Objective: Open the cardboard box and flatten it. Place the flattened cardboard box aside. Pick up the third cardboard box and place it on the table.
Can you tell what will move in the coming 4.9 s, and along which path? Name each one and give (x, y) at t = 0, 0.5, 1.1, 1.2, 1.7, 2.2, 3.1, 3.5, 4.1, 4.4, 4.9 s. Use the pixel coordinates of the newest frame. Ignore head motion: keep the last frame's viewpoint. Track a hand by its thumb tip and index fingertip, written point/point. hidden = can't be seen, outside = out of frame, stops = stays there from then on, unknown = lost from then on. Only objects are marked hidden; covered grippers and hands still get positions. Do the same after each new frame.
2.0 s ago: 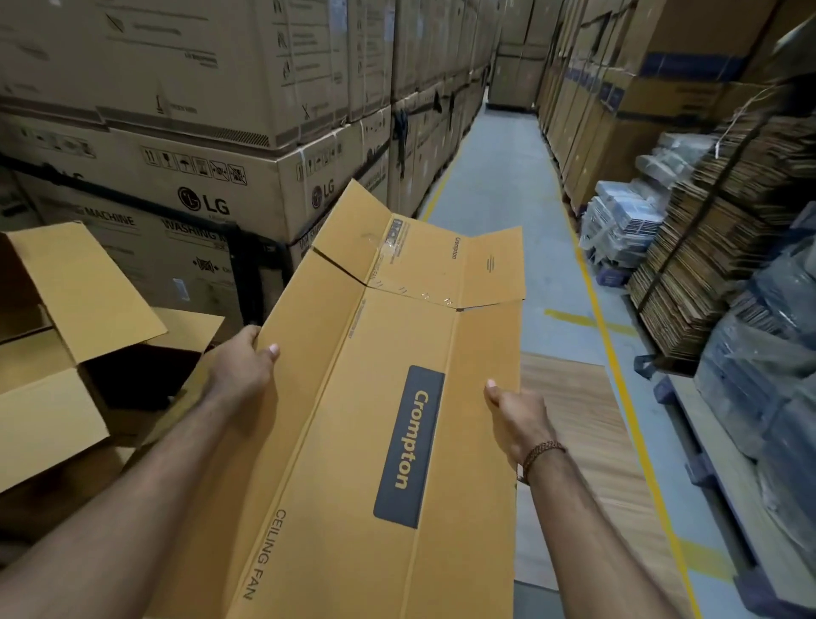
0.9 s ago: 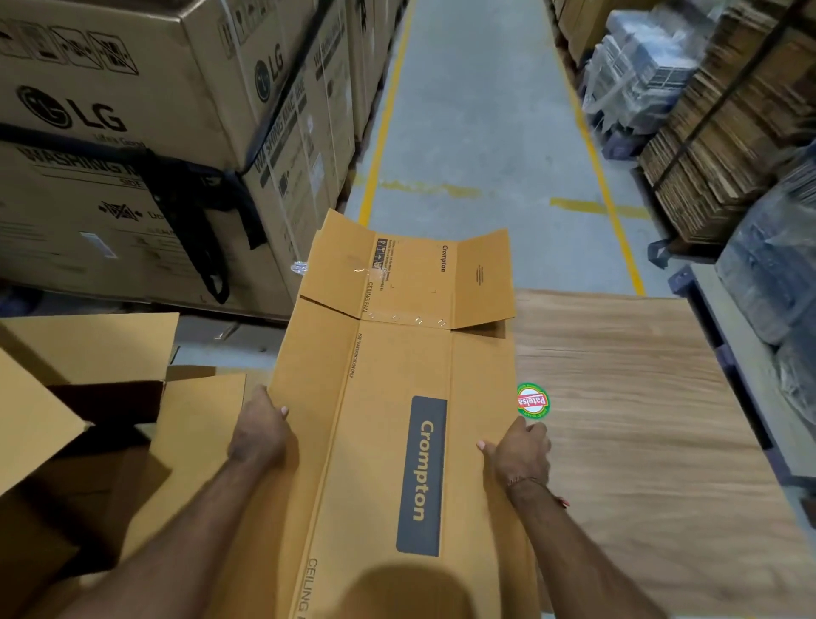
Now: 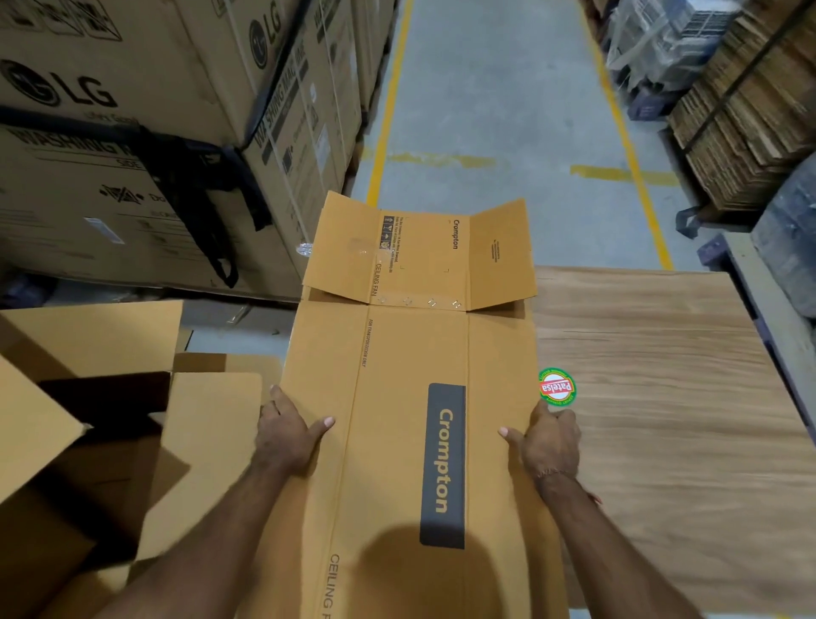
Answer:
flattened Crompton cardboard box: (411, 428) (414, 427) (408, 411) (409, 410) (411, 393) (390, 402) stops
left hand: (330, 418)/(267, 390) (357, 413)/(312, 371) (422, 459)/(364, 374) (423, 459)/(365, 373) (417, 462)/(367, 373) (418, 459)/(368, 372) (418, 427)/(391, 409) (340, 507)/(322, 472) outside unknown
right hand: (502, 428)/(544, 411) (500, 428)/(541, 421) (490, 378)/(501, 285) (489, 380)/(500, 288) (353, 333)/(364, 282) (359, 327)/(359, 290) (448, 387)/(451, 357) (371, 461)/(373, 435) outside unknown

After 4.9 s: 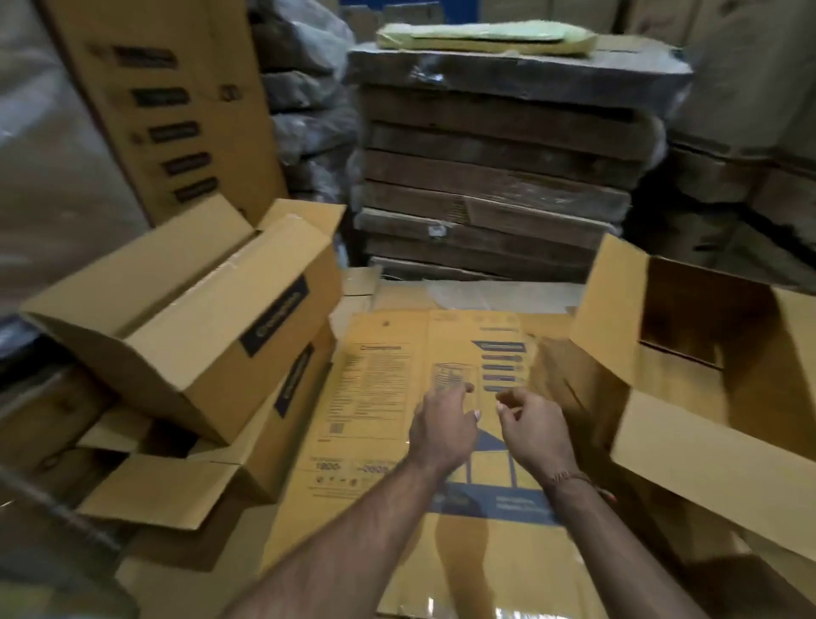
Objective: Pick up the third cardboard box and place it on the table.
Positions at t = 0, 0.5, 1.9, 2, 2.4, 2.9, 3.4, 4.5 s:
Crompton ceiling fan cardboard box: (204, 313) (192, 306) (169, 320) (170, 322) (175, 324) (207, 308) (255, 326) hidden
left hand: (476, 409)/(470, 386) (192, 323)/(156, 307) (134, 359)/(100, 320) (138, 358)/(102, 314) (122, 341)/(96, 326) (162, 290)/(150, 307) (190, 260)/(188, 265) outside
right hand: (502, 404)/(499, 399) (291, 347)/(291, 343) (181, 347)/(232, 371) (190, 364)/(226, 377) (232, 363)/(242, 365) (280, 330)/(294, 322) (384, 397)/(357, 352) unknown

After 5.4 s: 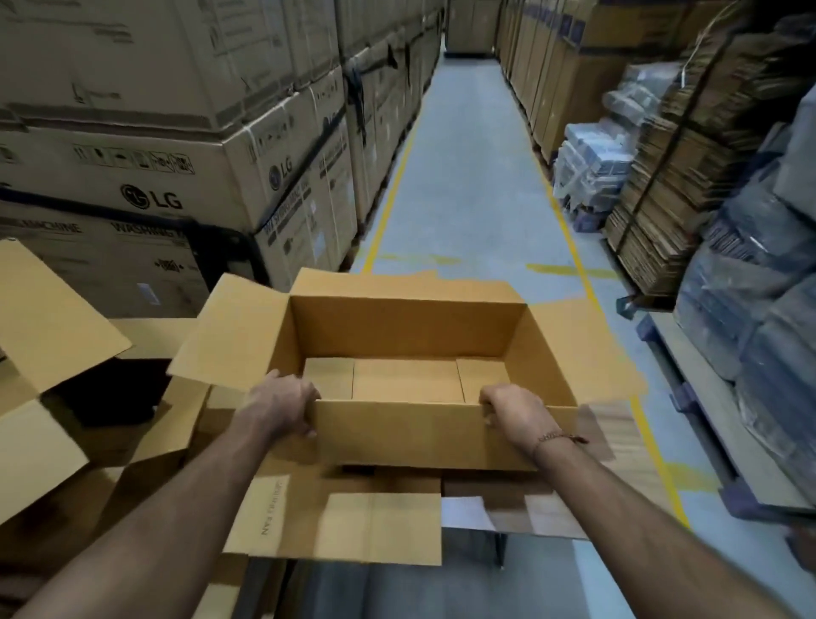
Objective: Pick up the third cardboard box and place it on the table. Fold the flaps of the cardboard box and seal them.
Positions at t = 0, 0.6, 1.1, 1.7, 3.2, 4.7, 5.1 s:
Crompton ceiling fan cardboard box: (411, 370) (407, 370) (402, 369) (408, 382) (406, 359) (403, 361) (411, 342)
left hand: (313, 429)/(315, 403) (344, 431)/(334, 418) (348, 442)/(334, 424) (273, 392)/(265, 383) (225, 272)/(253, 305) (240, 352)/(229, 378) (266, 280)/(236, 280)
right hand: (492, 419)/(486, 411) (479, 427)/(485, 422) (466, 441)/(475, 425) (554, 405)/(556, 400) (627, 308)/(578, 313) (531, 414)/(557, 412) (558, 309)/(600, 303)

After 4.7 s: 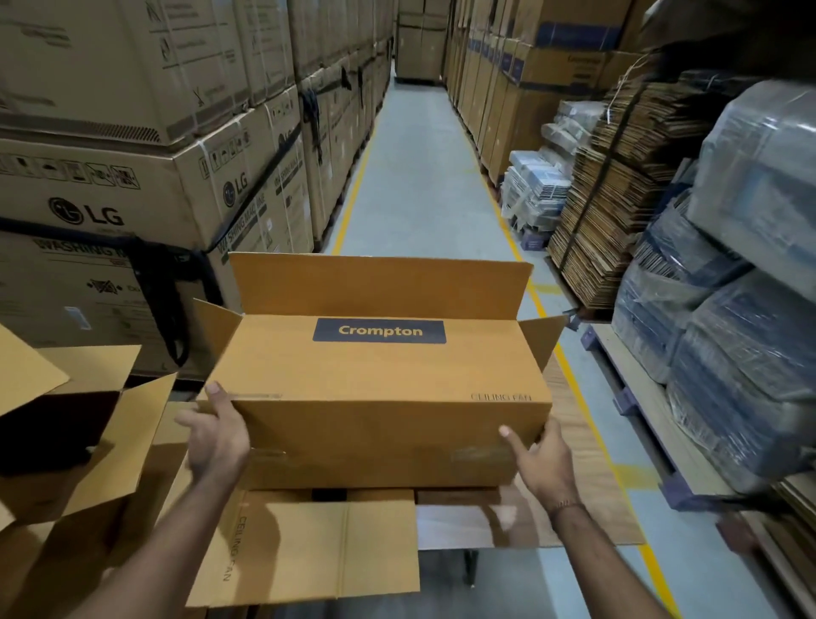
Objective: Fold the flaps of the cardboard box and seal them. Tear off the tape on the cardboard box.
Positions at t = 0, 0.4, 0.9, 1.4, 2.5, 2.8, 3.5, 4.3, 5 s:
Crompton ceiling fan cardboard box: (380, 383) (389, 364) (370, 439) (367, 433) (362, 430) (367, 432) (369, 431) (377, 434) (382, 431)
clear packing tape strip: (465, 456) (465, 456) (465, 456) (465, 456) (465, 456) (493, 412) (556, 409) (430, 419) (430, 419)
left hand: (206, 383)/(191, 411) (236, 306)/(202, 305) (281, 405)/(253, 394) (284, 402)/(259, 389) (278, 403)/(257, 391) (279, 402)/(258, 390) (280, 401)/(258, 389) (298, 408)/(272, 396) (283, 408)/(277, 406)
right hand: (505, 429)/(527, 425) (526, 327)/(562, 320) (500, 424)/(517, 410) (491, 420)/(500, 405) (481, 406)/(477, 415) (515, 406)/(510, 414) (601, 403)/(593, 410) (614, 401)/(612, 403) (350, 437)/(345, 431)

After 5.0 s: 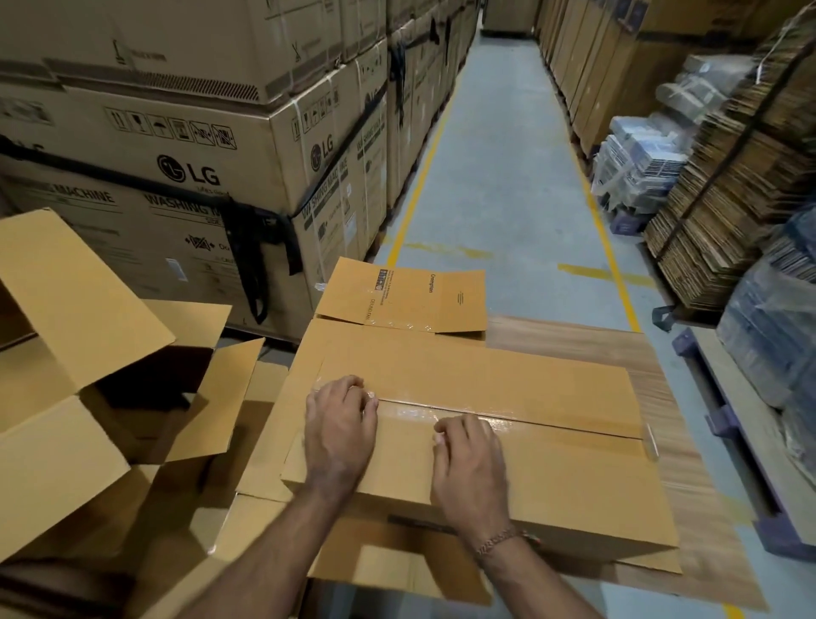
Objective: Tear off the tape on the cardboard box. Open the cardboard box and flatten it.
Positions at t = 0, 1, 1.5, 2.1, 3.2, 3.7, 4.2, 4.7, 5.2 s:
Crompton ceiling fan cardboard box: (478, 440) (466, 439) (454, 445) (464, 447) (480, 504) (478, 480) (481, 459) (477, 416) (473, 439)
clear packing tape strip: (414, 413) (273, 379) (388, 411) hidden hidden hidden hidden hidden hidden
left hand: (373, 398)/(366, 394) (236, 369)/(252, 378) (296, 374)/(293, 372) (379, 470)/(368, 383) (382, 601)/(344, 526) (384, 523)/(387, 477) (414, 428)/(396, 384) (429, 348)/(424, 313) (426, 336)/(429, 333)
right hand: (443, 442)/(439, 435) (439, 447)/(437, 442) (427, 441)/(453, 419) (424, 445)/(477, 398) outside/(500, 560) (530, 544)/(535, 532) (526, 522)/(533, 513) (532, 520)/(531, 502) (529, 521)/(529, 521)

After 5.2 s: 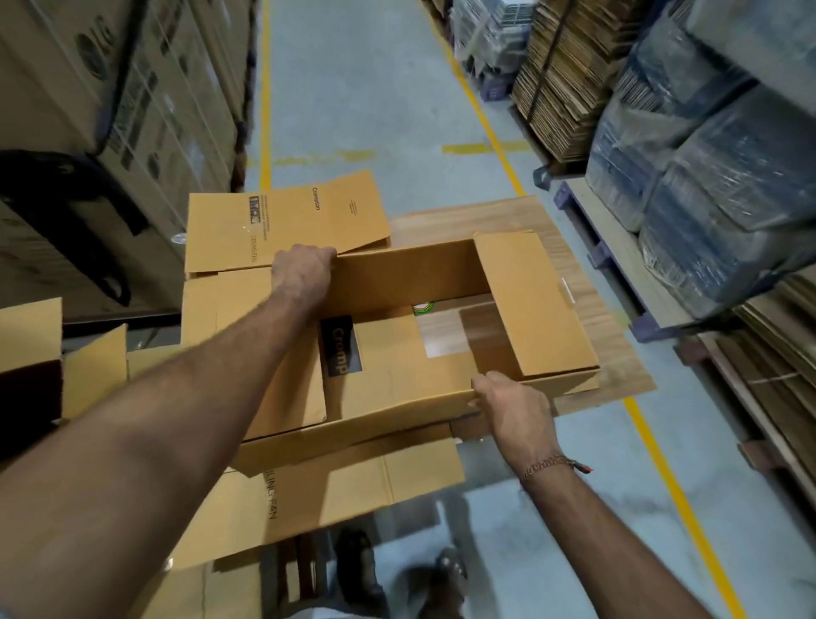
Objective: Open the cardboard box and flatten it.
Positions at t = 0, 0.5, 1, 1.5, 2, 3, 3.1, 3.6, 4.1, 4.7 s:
Crompton ceiling fan cardboard box: (408, 351) (405, 351) (387, 362) (410, 357) (410, 355) (416, 342) (423, 339) (470, 332) (437, 359) (427, 366)
left hand: (326, 261)/(329, 257) (294, 281)/(296, 221) (245, 320)/(163, 259) (240, 344)/(216, 316) (251, 337)/(220, 319) (315, 234)/(315, 246) (346, 243)/(344, 251) (504, 371)/(458, 308) (481, 389)/(506, 358) (392, 341)/(324, 369)
right hand: (480, 405)/(480, 406) (466, 409)/(478, 389) (536, 317)/(573, 289) (597, 347)/(593, 345) (583, 334)/(585, 336) (626, 308)/(620, 314) (612, 287)/(608, 292) (591, 241)/(594, 266) (541, 266)/(552, 281) (550, 278)/(559, 250)

